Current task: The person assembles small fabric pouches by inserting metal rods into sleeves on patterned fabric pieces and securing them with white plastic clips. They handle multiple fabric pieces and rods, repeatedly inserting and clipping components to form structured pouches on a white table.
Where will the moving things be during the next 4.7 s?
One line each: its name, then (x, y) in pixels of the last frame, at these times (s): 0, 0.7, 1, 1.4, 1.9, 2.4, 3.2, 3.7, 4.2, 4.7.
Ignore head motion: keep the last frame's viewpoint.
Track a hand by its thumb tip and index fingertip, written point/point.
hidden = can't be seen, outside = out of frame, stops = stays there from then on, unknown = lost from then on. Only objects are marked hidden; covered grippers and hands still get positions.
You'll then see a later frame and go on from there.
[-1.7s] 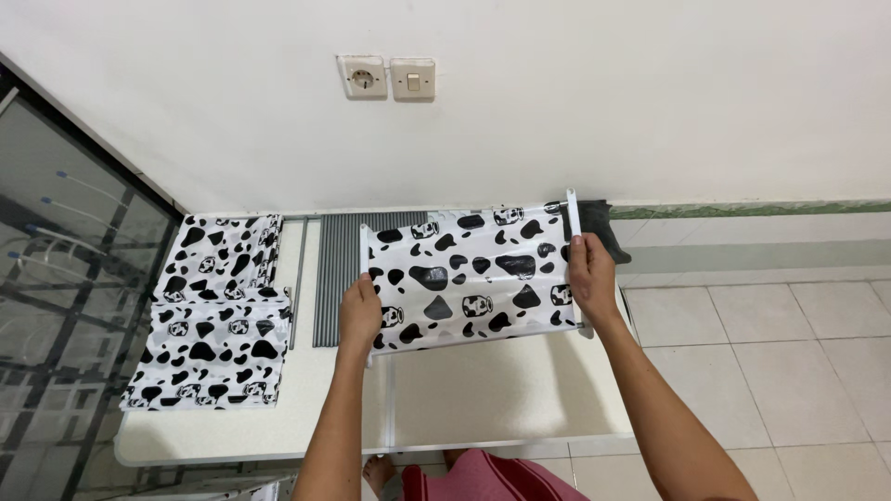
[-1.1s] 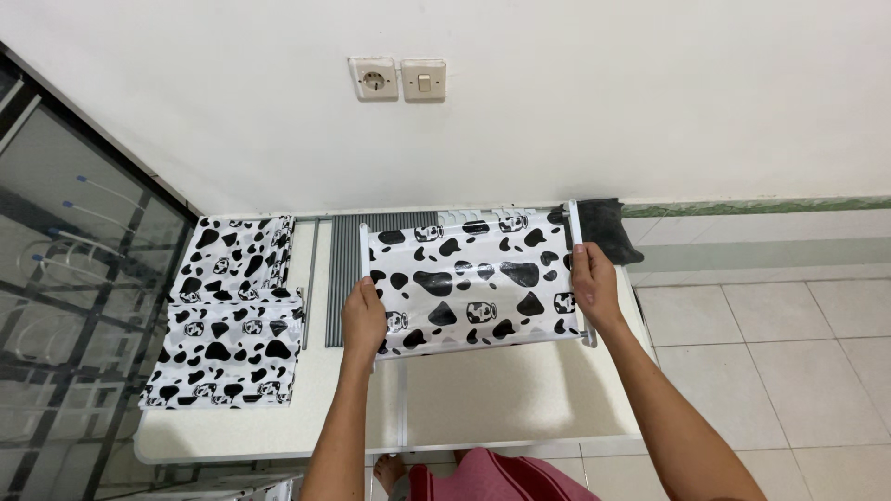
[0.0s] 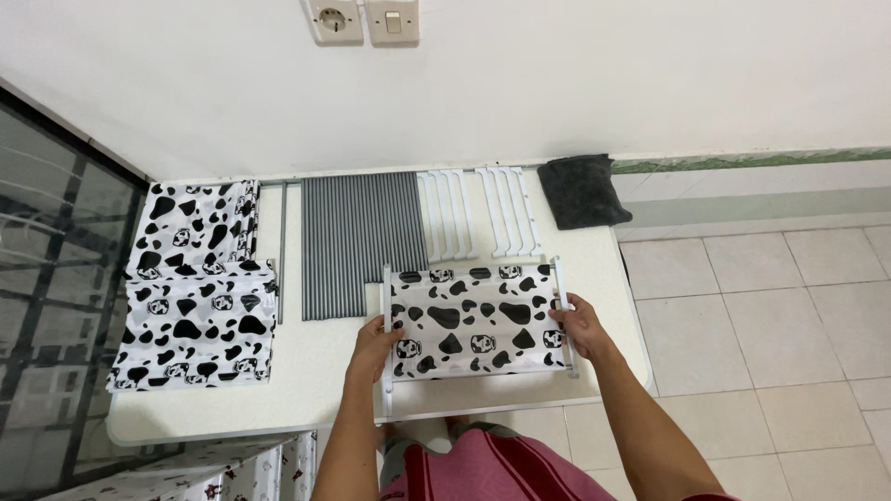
cow-print shelf panel with white end brackets: (476, 321) (479, 318) (478, 324) (471, 336) (463, 330) (453, 257) (451, 253) (411, 273) (449, 276) (469, 329)
left hand: (403, 332)/(400, 318) (402, 321)/(400, 312) (404, 310)/(410, 303) (398, 317)/(409, 309) (387, 318)/(396, 310) (366, 294)/(375, 286) (366, 292)/(376, 288) (367, 238)/(369, 227) (354, 252)/(351, 243) (401, 331)/(381, 326)
right hand: (551, 311)/(552, 299) (551, 305)/(555, 293) (492, 269)/(497, 247) (421, 275)/(423, 276) (431, 269)/(431, 266) (489, 287)/(484, 298) (491, 281)/(485, 294) (488, 247)/(493, 220) (536, 267)/(544, 262) (550, 316)/(551, 306)

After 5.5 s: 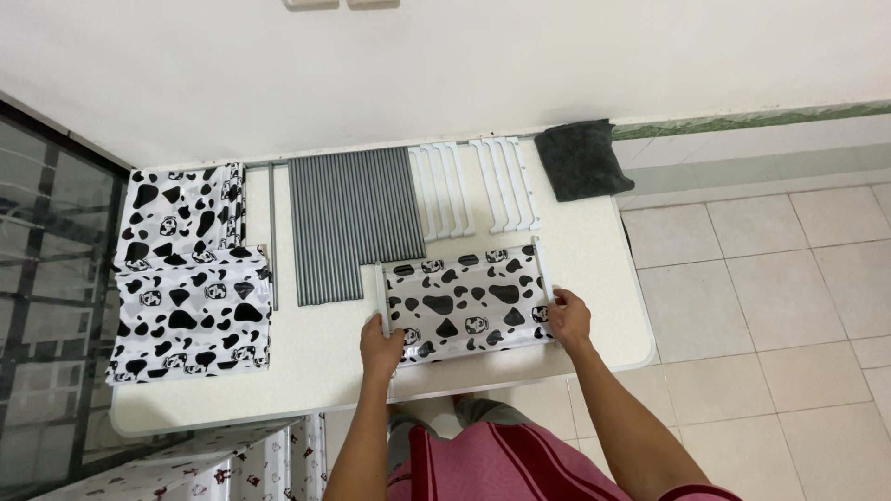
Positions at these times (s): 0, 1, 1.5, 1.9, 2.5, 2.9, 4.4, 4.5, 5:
gray metal rod: (416, 202) (416, 202) (416, 199) (415, 197) (350, 228) (350, 229) (338, 241) (338, 240) (343, 234)
left hand: (398, 330)/(378, 314) (326, 350)/(330, 342) (304, 360)/(308, 350) (297, 348)/(302, 341) (375, 278)/(368, 262) (392, 330)/(395, 297) (385, 334)/(391, 298) (384, 332)/(391, 300) (370, 317)/(372, 305)
right hand: (554, 305)/(558, 292) (435, 255)/(438, 257) (436, 257)/(438, 263) (433, 244)/(445, 248) (380, 203)/(386, 200) (370, 206)/(376, 207) (338, 227)/(359, 228) (340, 222)/(359, 220) (460, 248)/(460, 259)

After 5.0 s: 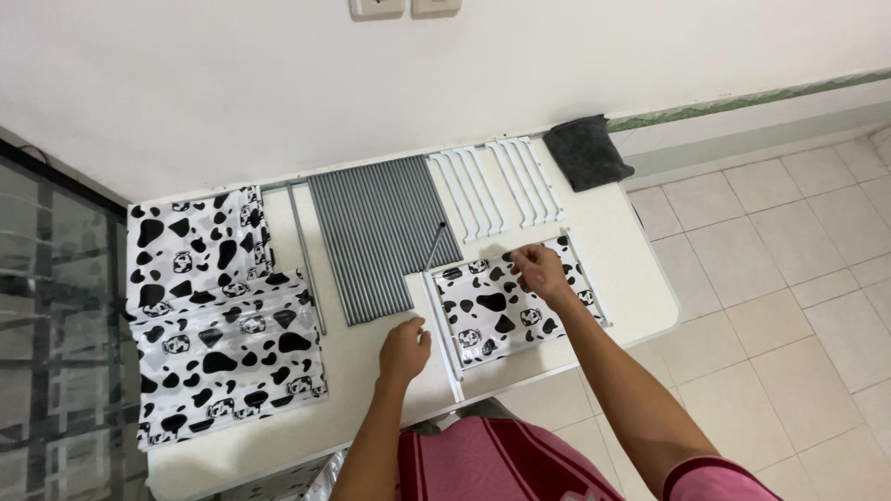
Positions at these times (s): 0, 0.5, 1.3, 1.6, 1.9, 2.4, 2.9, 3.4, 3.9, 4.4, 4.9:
cow-print shelf panel with white end brackets: (512, 302) (512, 302) (512, 302) (512, 302) (512, 302) (502, 290) (504, 289) (505, 289) (510, 294) (518, 295) (537, 278)
gray metal rod: (443, 206) (443, 206) (457, 202) (476, 195) (541, 216) (475, 380) (467, 397) (454, 423) (453, 425) (457, 415) (534, 390)
left hand: (427, 333)/(423, 321) (416, 356)/(410, 349) (433, 397)/(423, 390) (434, 388)/(425, 379) (446, 375)/(437, 364) (456, 385)/(449, 361) (451, 374)/(451, 363) (450, 376)/(450, 363) (448, 372)/(452, 360) (463, 370)/(452, 367) (503, 368)/(495, 361)
right hand: (515, 252)/(512, 262) (505, 261)/(506, 263) (471, 269)/(479, 272) (489, 236)/(496, 241) (563, 191)/(564, 190) (487, 314)/(488, 303) (483, 338)/(483, 328) (468, 380)/(458, 364) (464, 377)/(475, 364) (493, 374)/(484, 371) (530, 363)/(537, 358)

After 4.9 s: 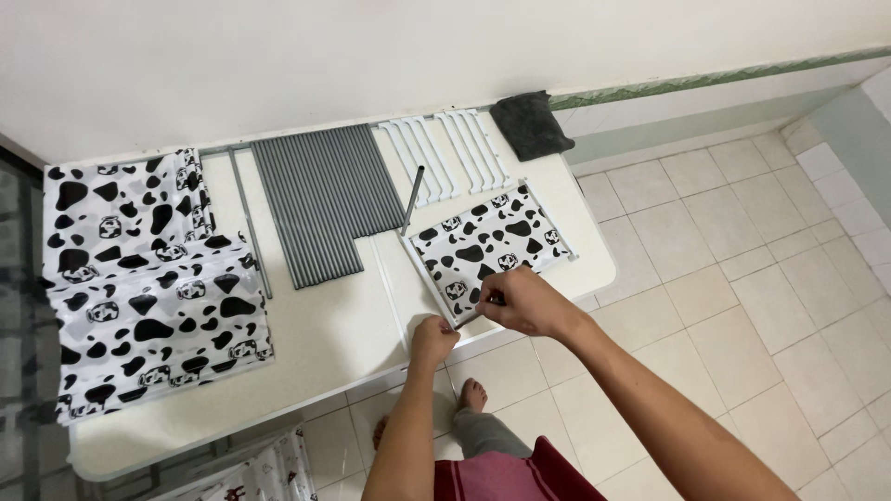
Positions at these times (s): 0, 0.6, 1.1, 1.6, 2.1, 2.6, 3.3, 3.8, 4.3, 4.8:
cow-print shelf panel with white end brackets: (487, 250) (516, 235) (525, 230) (541, 239) (541, 243) (535, 241) (543, 240) (548, 240) stops
gray metal rod: (476, 312) (529, 294) (514, 287) (512, 290) (514, 290) (513, 295) (516, 304) (510, 311) (509, 302) (511, 297)
left hand: (456, 336)/(448, 330) (499, 312)/(475, 310) (483, 307)/(473, 309) (487, 307)/(476, 309) (484, 306)/(468, 310) (480, 309)/(468, 317) (484, 312)/(470, 319) (483, 312)/(472, 318) (481, 313)/(470, 314) (462, 293)/(466, 294)
right hand: (478, 310)/(484, 306) (538, 295)/(538, 298) (526, 283)/(524, 281) (522, 284)/(526, 282) (523, 289)/(520, 287) (522, 297)/(522, 294) (531, 305)/(522, 292) (527, 309)/(527, 302) (520, 291)/(514, 289) (496, 294)/(517, 307)

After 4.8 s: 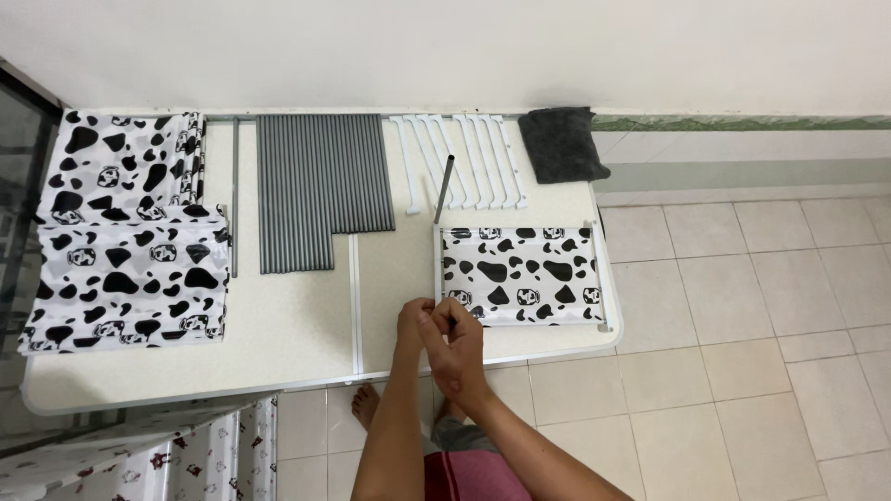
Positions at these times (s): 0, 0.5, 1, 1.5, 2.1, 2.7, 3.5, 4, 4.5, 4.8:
cow-print shelf panel with white end brackets: (519, 276) (516, 263) (508, 248) (509, 251) (511, 261) (517, 261) (495, 262) stops
gray metal rod: (444, 189) (444, 189) (444, 189) (444, 189) (444, 189) (425, 167) (422, 180) stops
gray metal rod: (448, 323) (461, 321) (455, 294) (449, 300) (437, 314) stops
cow-print fabric piece: (125, 167) (125, 167) (125, 167) (125, 167) (125, 167) (125, 167) (125, 167) (125, 167) (107, 157) (103, 157)
left hand: (433, 306)/(439, 308) (435, 302)/(437, 300) (438, 292)/(434, 302) (428, 280)/(428, 301) (429, 290)/(421, 285) (435, 295)/(430, 277) (350, 288)/(347, 289) (199, 249)/(200, 256) (179, 191)/(173, 197) (182, 192)/(181, 198)
right hand: (421, 317)/(441, 335) (430, 309)/(447, 319) (435, 263)/(459, 307) (421, 281)/(450, 318) (496, 198)/(482, 196) (423, 131)/(432, 180) (355, 110)/(362, 77) (251, 202)/(267, 196) (311, 254)/(314, 258) (315, 247)/(317, 250)

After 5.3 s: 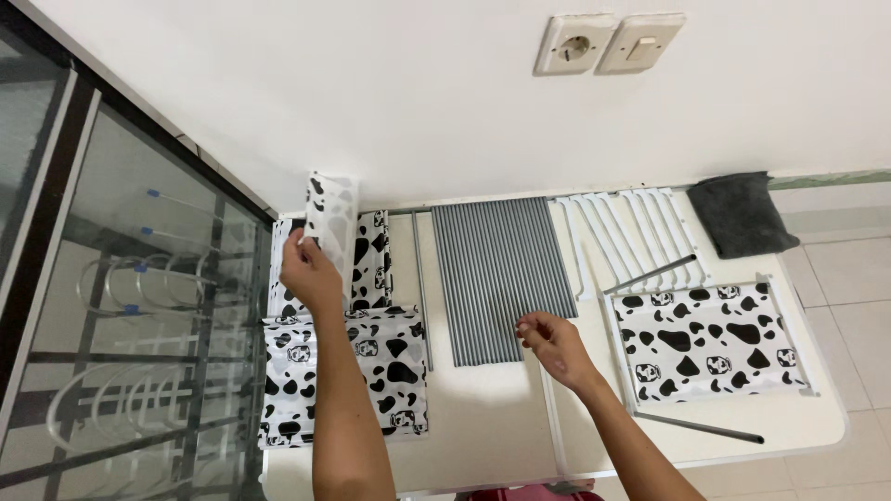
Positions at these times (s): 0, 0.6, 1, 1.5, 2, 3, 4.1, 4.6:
cow-print fabric piece: (329, 237) (588, 291) (791, 341) (851, 355) (831, 269) outside (877, 273) (830, 287)
left hand: (308, 238)/(300, 232) (508, 283)/(516, 255) (639, 316)/(629, 303) (701, 262)/(681, 237) (583, 285)/(607, 273) (694, 225)/(705, 218) (699, 214)/(719, 216) (695, 208)/(706, 210)
right hand: (522, 326)/(519, 330) (612, 300)/(613, 252) (829, 236)/(809, 234) (887, 273)/(886, 230) (849, 277)/(839, 287) outside (804, 376)/(795, 377) (777, 384)/(771, 389)

